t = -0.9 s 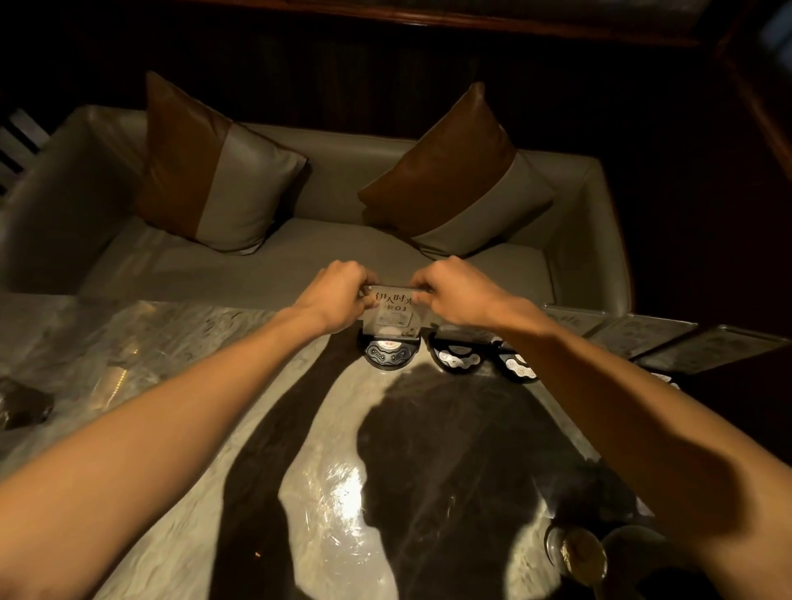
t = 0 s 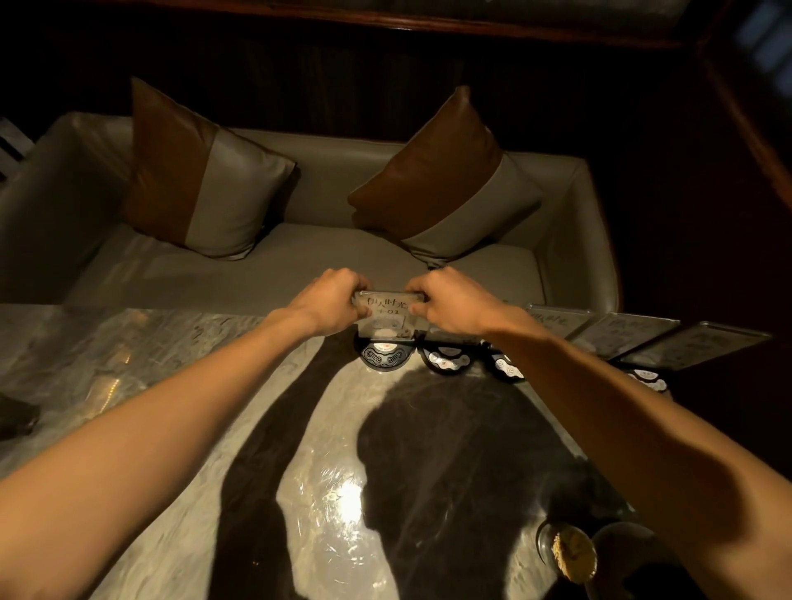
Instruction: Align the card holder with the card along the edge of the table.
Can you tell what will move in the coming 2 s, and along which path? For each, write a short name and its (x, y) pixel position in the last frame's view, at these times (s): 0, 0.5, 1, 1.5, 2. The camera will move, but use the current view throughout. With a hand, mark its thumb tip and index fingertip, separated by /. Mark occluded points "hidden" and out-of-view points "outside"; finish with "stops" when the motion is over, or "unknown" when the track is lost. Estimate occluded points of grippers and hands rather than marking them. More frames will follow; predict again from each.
left hand: (370, 311)/(373, 301) (408, 301)/(415, 295) (406, 300)/(410, 289) (409, 303)/(415, 290) (407, 304)/(415, 281)
right hand: (412, 305)/(404, 294) (515, 307)/(508, 287) (480, 308)/(469, 303) (481, 307)/(467, 301) (473, 313)/(466, 295)

